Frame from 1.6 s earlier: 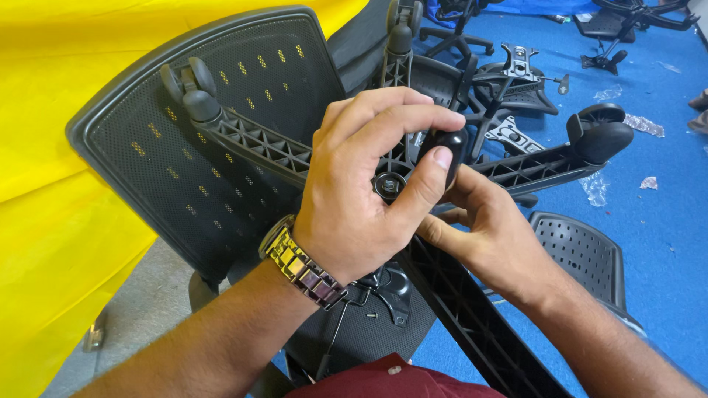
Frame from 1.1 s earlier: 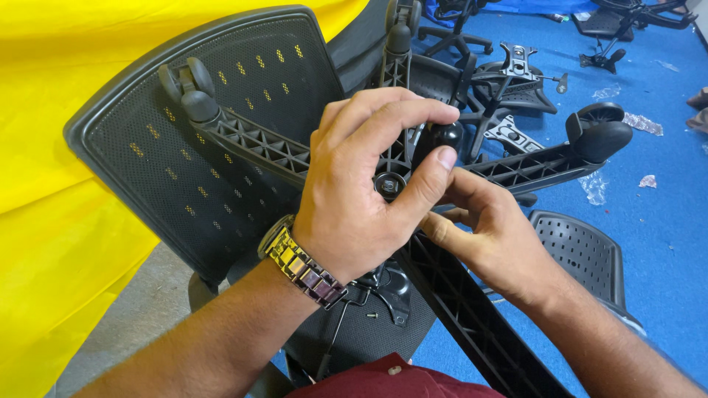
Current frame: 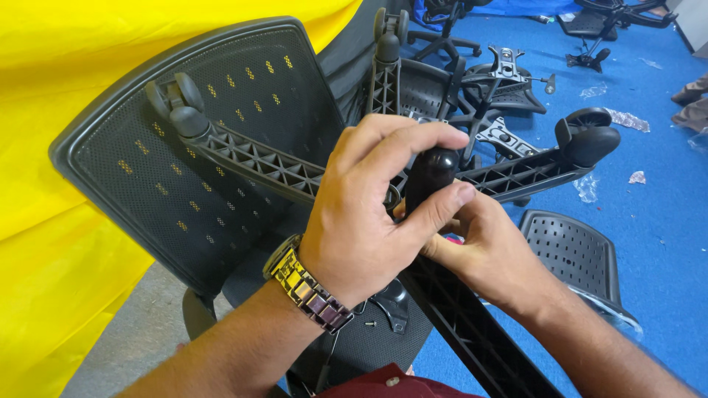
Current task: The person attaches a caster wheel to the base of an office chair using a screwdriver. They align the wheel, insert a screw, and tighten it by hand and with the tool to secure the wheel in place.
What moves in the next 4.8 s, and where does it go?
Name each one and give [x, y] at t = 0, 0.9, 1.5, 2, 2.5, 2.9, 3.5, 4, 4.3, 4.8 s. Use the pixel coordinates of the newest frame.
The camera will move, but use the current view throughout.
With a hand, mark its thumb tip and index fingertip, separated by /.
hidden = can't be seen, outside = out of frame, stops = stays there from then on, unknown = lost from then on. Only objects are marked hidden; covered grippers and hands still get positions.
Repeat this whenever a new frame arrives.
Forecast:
black-handled screwdriver: [430, 179] [433, 171] [428, 171] [424, 169] [419, 170] [419, 171] [426, 175] [436, 170] stops
left hand: [464, 192]/[455, 136] [464, 195]/[448, 133] [457, 198]/[443, 129] [448, 195]/[434, 119] [426, 190]/[422, 128] [438, 182]/[424, 140] [447, 179]/[443, 136] [441, 194]/[440, 131] [456, 194]/[449, 138] [452, 200]/[461, 147]
right hand: [414, 235]/[414, 202] [419, 227]/[400, 210] [420, 231]/[404, 205] [414, 233]/[408, 198] [412, 232]/[405, 194] [418, 228]/[403, 208] [407, 237]/[407, 200] [412, 231]/[404, 204] [411, 231]/[412, 210] [410, 232]/[408, 200]

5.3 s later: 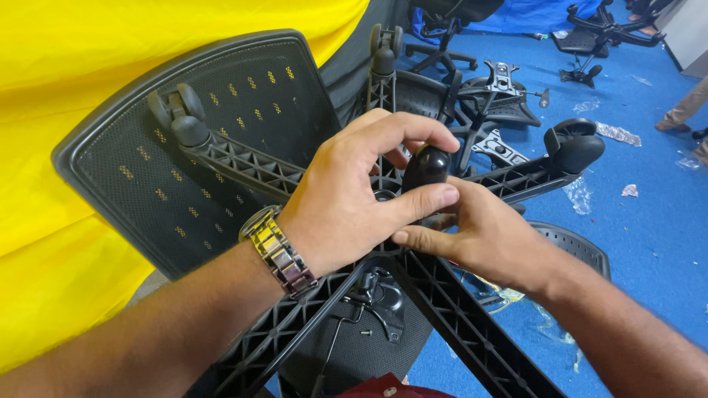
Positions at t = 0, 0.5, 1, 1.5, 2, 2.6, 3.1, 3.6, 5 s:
left hand: [449, 194]/[452, 142] [437, 185]/[451, 139] [430, 181]/[440, 136] [435, 188]/[448, 140] [450, 190]/[453, 140] [443, 181]/[435, 138] [438, 176]/[444, 147] [445, 184]/[444, 137] [433, 177]/[447, 143]
right hand: [401, 237]/[402, 203] [406, 234]/[405, 208] [405, 235]/[405, 214] [405, 232]/[402, 208] [407, 236]/[405, 203] [408, 240]/[401, 215] [404, 239]/[414, 221] [398, 239]/[399, 207] [405, 234]/[397, 213]

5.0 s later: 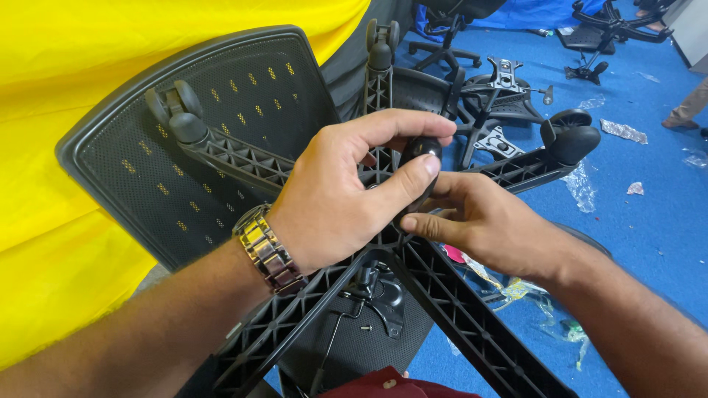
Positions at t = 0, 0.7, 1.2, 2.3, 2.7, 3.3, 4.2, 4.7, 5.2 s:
left hand: [428, 169]/[443, 135] [442, 160]/[446, 124] [434, 163]/[442, 122] [447, 182]/[448, 136] [437, 180]/[449, 136] [417, 170]/[430, 135] [426, 171]/[432, 131] [440, 185]/[443, 141] [437, 177]/[441, 129]
right hand: [403, 228]/[395, 208] [400, 228]/[405, 194] [403, 219]/[398, 191] [393, 230]/[393, 203] [391, 228]/[393, 202] [398, 229]/[389, 195] [396, 228]/[387, 207] [390, 235]/[391, 192] [387, 237]/[392, 195]

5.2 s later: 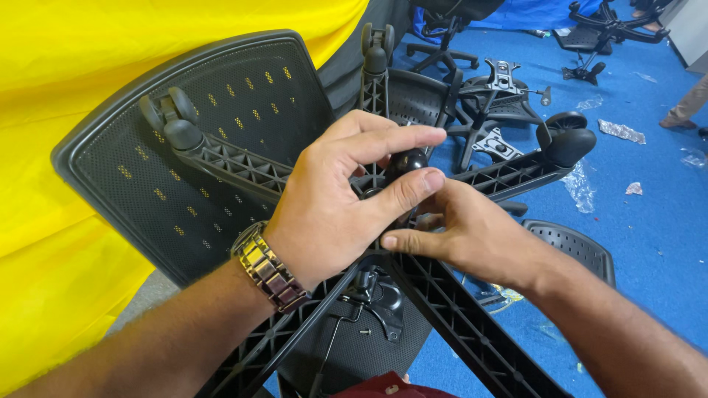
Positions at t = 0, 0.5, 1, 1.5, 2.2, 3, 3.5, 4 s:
left hand: [434, 182]/[439, 135] [426, 182]/[427, 147] [424, 183]/[425, 140] [431, 187]/[431, 139] [420, 174]/[424, 130] [433, 186]/[430, 145] [434, 190]/[430, 141] [425, 181]/[422, 139]
right hand: [386, 241]/[392, 199] [384, 236]/[380, 193] [389, 235]/[388, 201] [390, 238]/[390, 200] [400, 228]/[393, 210] [397, 238]/[396, 206] [399, 234]/[392, 213] [399, 233]/[391, 215]

